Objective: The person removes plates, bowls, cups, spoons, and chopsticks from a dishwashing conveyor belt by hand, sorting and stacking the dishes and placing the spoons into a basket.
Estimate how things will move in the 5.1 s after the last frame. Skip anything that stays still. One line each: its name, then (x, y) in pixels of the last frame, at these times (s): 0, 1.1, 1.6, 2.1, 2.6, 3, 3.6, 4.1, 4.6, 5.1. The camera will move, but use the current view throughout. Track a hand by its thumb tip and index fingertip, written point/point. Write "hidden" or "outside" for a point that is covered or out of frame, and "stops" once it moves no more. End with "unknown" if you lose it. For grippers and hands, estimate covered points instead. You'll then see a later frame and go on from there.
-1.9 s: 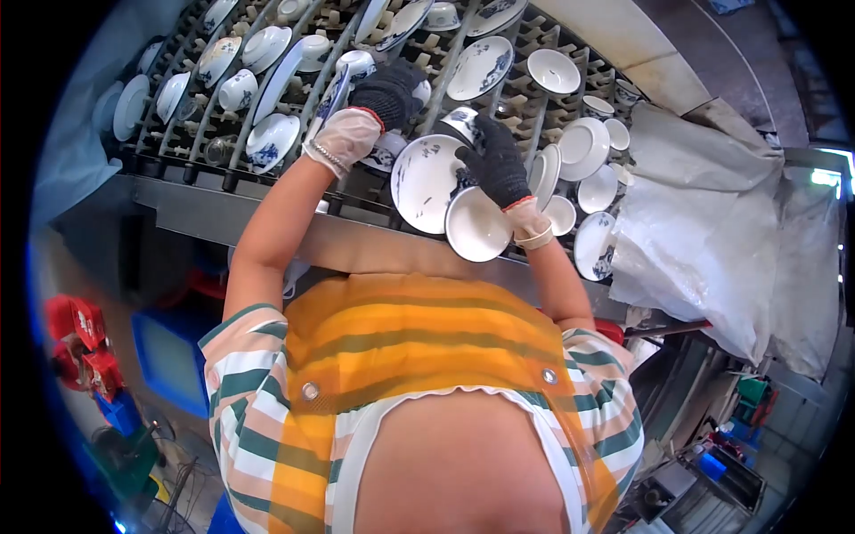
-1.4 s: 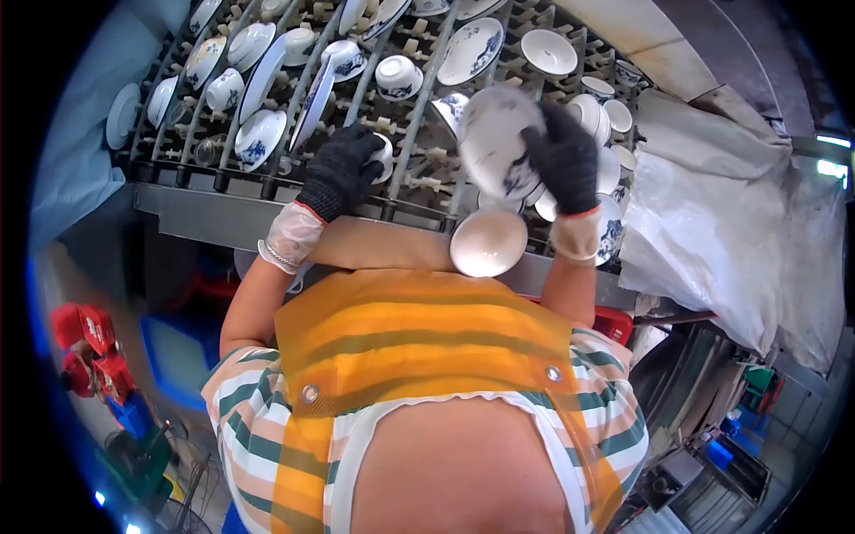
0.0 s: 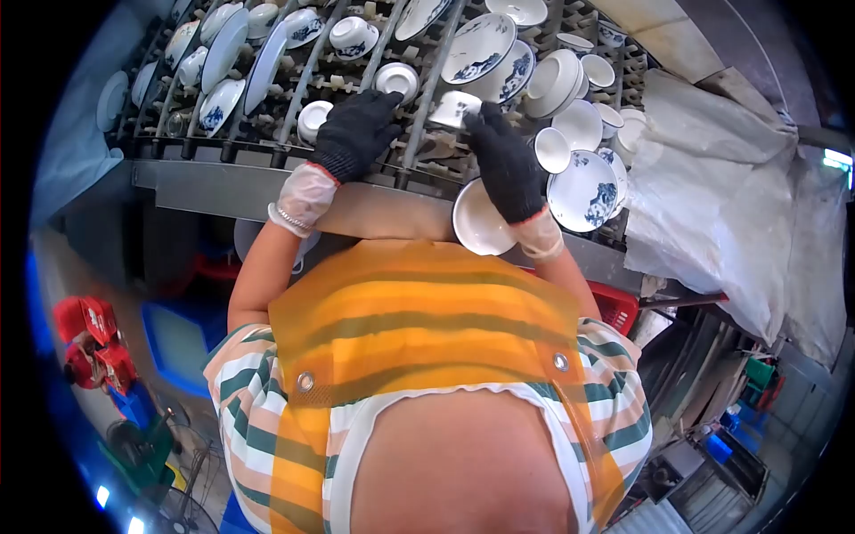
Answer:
white bowl with blue pattern: (481, 218) (505, 158) (521, 160) (530, 165) stops
white teacup: (454, 111) (447, 131) stops
blue-patterned cup: (552, 150) (549, 116) (531, 107) (514, 119) (506, 118) (506, 119) (504, 117) (512, 97) (509, 146) (511, 85)
shallow white bowl: (516, 8) (516, 8) (511, 5) outside stops
small white cup: (574, 43) (574, 43) (574, 43) (565, 38) (529, 36) stops
blue-patterned cup: (611, 35) (611, 35) (611, 35) (611, 35) (619, 37) (581, 17) stops
small stack of saucers: (552, 83) (552, 83) (552, 83) (552, 83) (552, 83) (552, 83) (552, 83) (547, 80) (571, 35) (562, 47)
left hand: (396, 129)/(393, 103) (512, 202)/(537, 180) (531, 185)/(546, 165) (513, 142)/(521, 132) (529, 155)/(522, 126) (535, 145)/(525, 125) (538, 141)/(529, 125) (543, 123)/(534, 118) (553, 120)/(543, 111) (563, 116)/(566, 107)
right hand: (478, 147)/(469, 129) (551, 135)/(553, 115) (529, 30)/(523, 19) (563, 51)/(561, 35) (589, 16)/(592, 12) (598, 20)/(601, 14) (574, 80)/(574, 65) (574, 85)/(589, 57) (619, 51)/(611, 44) (609, 123)/(604, 117)

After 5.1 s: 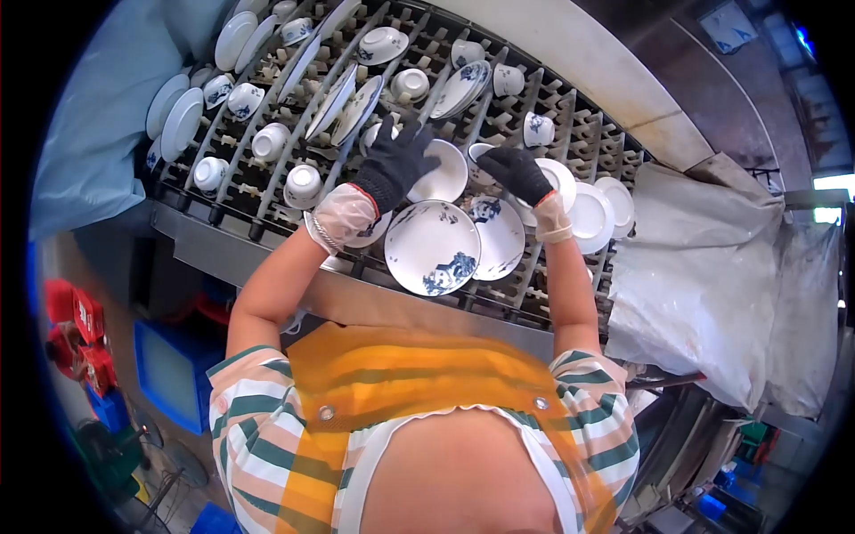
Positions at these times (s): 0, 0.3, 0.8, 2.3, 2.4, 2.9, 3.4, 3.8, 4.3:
small white cup: (484, 160) (496, 140) (501, 134) stops
deep blue-patterned bowl: (440, 172) (439, 170) (422, 162) (409, 160) stops
large blue-patterned dish: (432, 247) (432, 247) (432, 247) (432, 247) (432, 247) (433, 234) (501, 225) (494, 228) (494, 228)
blue-patterned plate: (496, 238) (496, 238) (496, 238) (493, 163) stops
white plate with blue pattern: hidden hidden hidden hidden hidden (575, 220) (575, 220) (575, 220) (604, 217)
left hand: (418, 161)/(426, 152) (414, 190)/(418, 185) (428, 135)/(436, 132) (508, 130)/(494, 117) (508, 144)/(495, 122) (457, 272)/(452, 264) (515, 257)/(503, 248) (539, 131)/(537, 120) (518, 90)/(519, 76)
right hand: (484, 164)/(485, 159) (512, 138)/(514, 134) (447, 163)/(439, 146) (556, 187)/(556, 179) (567, 192)/(567, 180) (576, 168)/(569, 156) (529, 127)/(531, 114) (568, 127)/(580, 114) (621, 219)/(624, 197)

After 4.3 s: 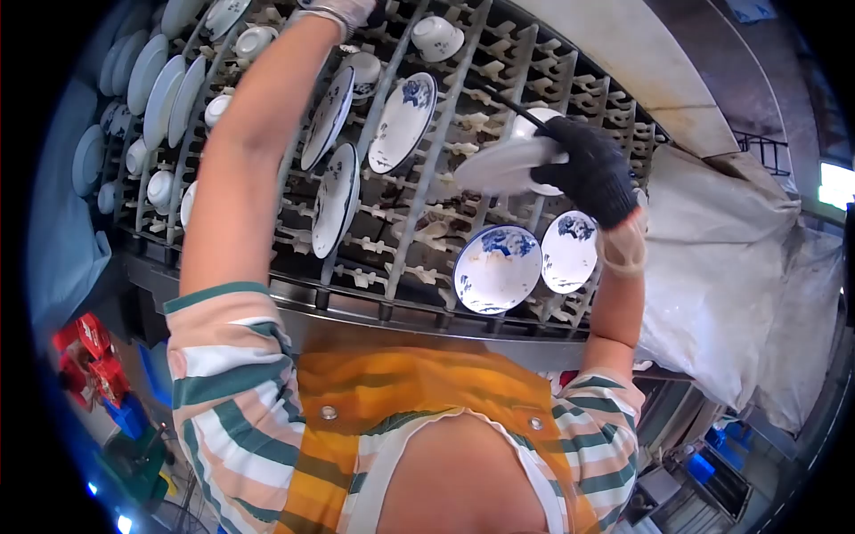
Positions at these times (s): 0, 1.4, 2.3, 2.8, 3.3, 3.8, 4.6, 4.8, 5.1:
white plate with blue pattern: (508, 164) (486, 113) stops
stained blue-patterned dish: (497, 268) (499, 268) (500, 263) (511, 257) (525, 193) (519, 205) stops
small white bowl: hidden (599, 184) (582, 140) stops
small patterned plate: hidden (634, 226) (629, 230) (602, 217) stops
small white cup: hidden hidden hidden hidden (637, 311) (631, 304) (560, 300) stops
black chopsticks: hidden hidden hidden hidden hidden (550, 343) (516, 349) (521, 347) (530, 348)
white teacup: hidden hidden hidden hidden hidden hidden (666, 261) (669, 267) (639, 268)
left hand: (390, 14)/outside (463, 285)/(489, 275) (489, 322)/(507, 283) (498, 309)/(524, 261) (540, 222)/(522, 179) (533, 323)/(555, 313) (471, 323)/(502, 307) (481, 323)/(509, 304) (492, 328)/(521, 312)
right hand: (536, 166)/(538, 129) (575, 196)/(589, 184) (639, 200)/(643, 196) (640, 223)/(645, 214) (621, 313)/(623, 304) (611, 308)/(620, 300) (651, 290)/(663, 288) (661, 276)/(679, 271) (640, 276)/(640, 264)

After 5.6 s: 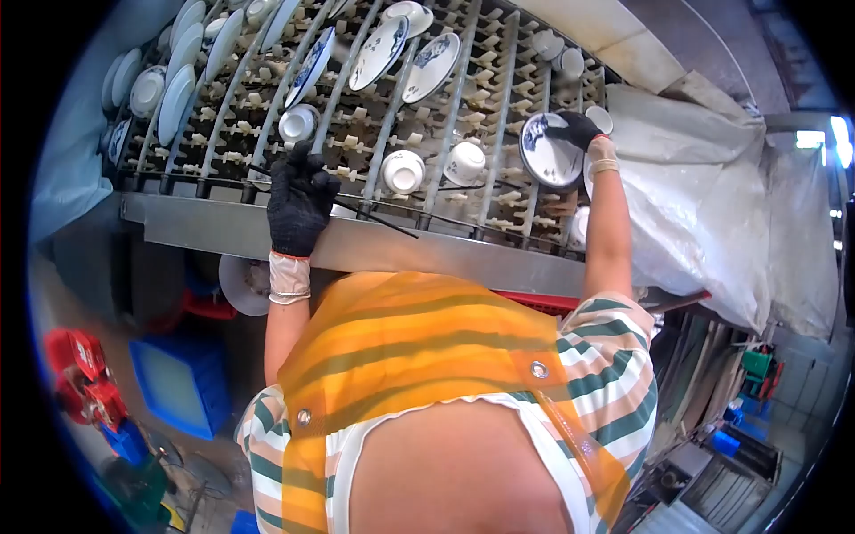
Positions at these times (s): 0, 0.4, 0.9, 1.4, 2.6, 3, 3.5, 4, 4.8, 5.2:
black chopsticks: (345, 207) (359, 206) (345, 237) (365, 239) (410, 243) (425, 245) (444, 246) (458, 251) (484, 258) (495, 262)
pair of blue-patterned plates: (550, 150) (533, 127) (498, 87) stops
blue-patterned cup: (569, 63) (569, 63) (566, 66) (521, 93) (523, 83) (528, 95) stops
small white cup: (546, 44) (546, 44) (546, 44) (543, 51) (524, 62) stops
white plate with blue pattern: (592, 174) (592, 174) (592, 174) (592, 174) (592, 174) (592, 174) (589, 178) (592, 188) (561, 166) (550, 146)
left hand: (276, 165)/(303, 146) (292, 165)/(318, 147) (266, 203)/(288, 171) (291, 202)/(312, 172) (345, 205)/(363, 177) (358, 214)/(379, 183) (379, 219)/(401, 189) (398, 224)/(417, 194) (430, 233)/(452, 204) (446, 237)/(466, 211)
right hand: (546, 132)/(550, 115) (545, 105)/(542, 99) (546, 71)/(565, 61) (544, 50)/(561, 51) (542, 83)/(543, 68) (562, 136)/(572, 110) (599, 175)/(598, 152) (610, 179)/(609, 172) (562, 174)/(556, 175) (562, 154)/(561, 136)

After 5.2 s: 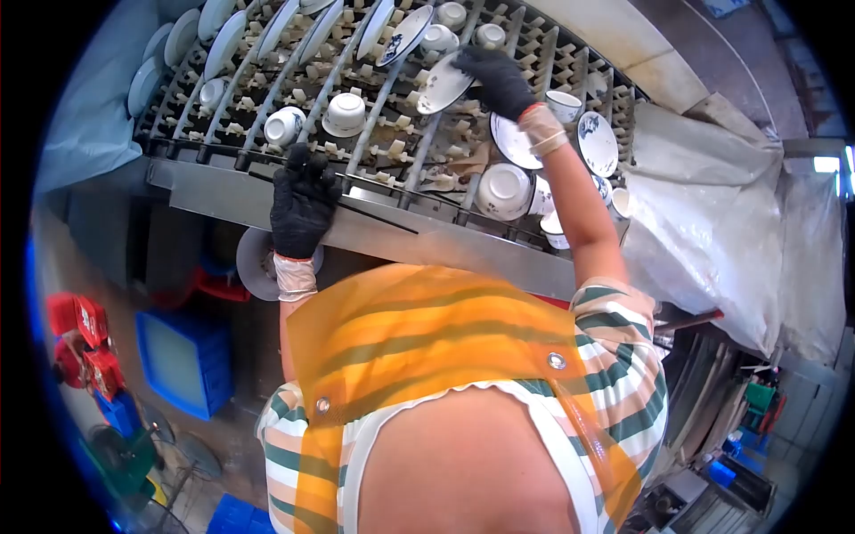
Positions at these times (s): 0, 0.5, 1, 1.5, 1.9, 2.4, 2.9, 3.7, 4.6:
black chopsticks: (342, 206) (395, 214) hidden hidden hidden (439, 230) (388, 218) (476, 254) hidden
blue-patterned plate: (517, 139) (509, 89) (496, 92) stops
blue-patterned teacup: (561, 107) (558, 94) (555, 85) (523, 75) stops
brown scrap: (469, 162) (469, 162) (443, 144) (403, 119) (234, 272) hidden hidden hidden hidden
blue-patterned saucer: (597, 143) (597, 143) (597, 143) (597, 143) (597, 143) (597, 143) (585, 96) (573, 86) (573, 86)
left hand: (277, 173)/(301, 146) (437, 140)/(449, 123) (488, 153)/(491, 139) (383, 133)/(378, 117) (221, 281)/(210, 276) (392, 166)/(422, 173) (333, 203)/(356, 193) (456, 203)/(468, 195) (568, 225)/(565, 220)
right hand: (465, 92)/(459, 70) (530, 67)/(538, 48) (556, 84)/(559, 75) (519, 152)/(522, 132) (604, 186)/(597, 169) (533, 150)/(540, 123) (602, 95)/(604, 92) (556, 200)/(548, 165) (611, 151)/(617, 132)

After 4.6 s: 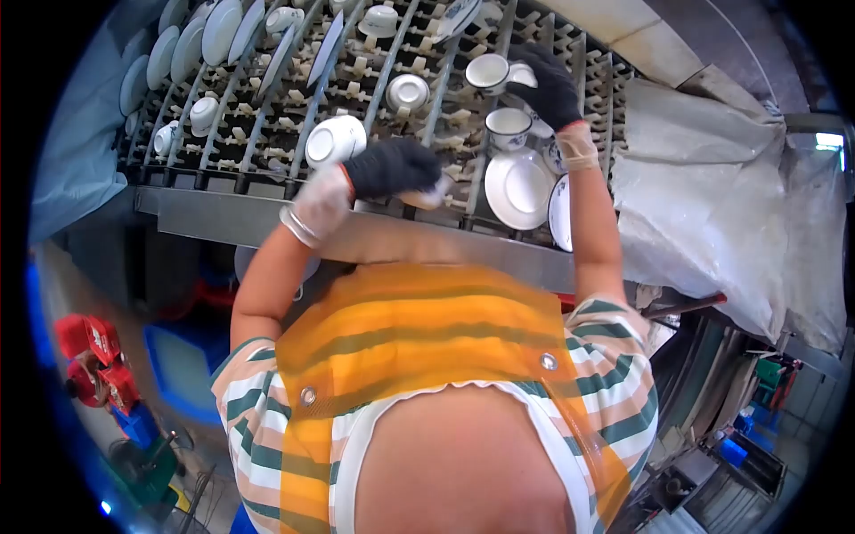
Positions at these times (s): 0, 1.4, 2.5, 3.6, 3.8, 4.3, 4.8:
black chopsticks: hidden (469, 98) (510, 159) (395, 223) (402, 219) (427, 236) (439, 235)
white teacup: (425, 191) (451, 139) stops
small patterned cup: (508, 127) (537, 135) (498, 123) (501, 129) stops
white plate with blue pattern: (520, 188) (520, 188) (510, 184) (493, 177) stops
shallow white bowl: hidden (632, 153) (632, 153) (632, 153) (610, 129) (584, 109) (584, 109)
blue-patterned plate: hidden (613, 195) (613, 195) (613, 195) (613, 195) (608, 203) (587, 188)
left hand: (434, 182)/(437, 177) (450, 114)/(456, 103) (516, 191)/(509, 173) (374, 195)/(392, 177) (383, 196)/(399, 177) (403, 202)/(419, 184) (422, 201)/(435, 184)
right hand: (517, 83)/(518, 56) (540, 136)/(545, 113) (508, 121)/(507, 103) (566, 147)/(572, 125) (584, 129)/(588, 113) (603, 172)/(601, 158) (629, 155)/(651, 150)

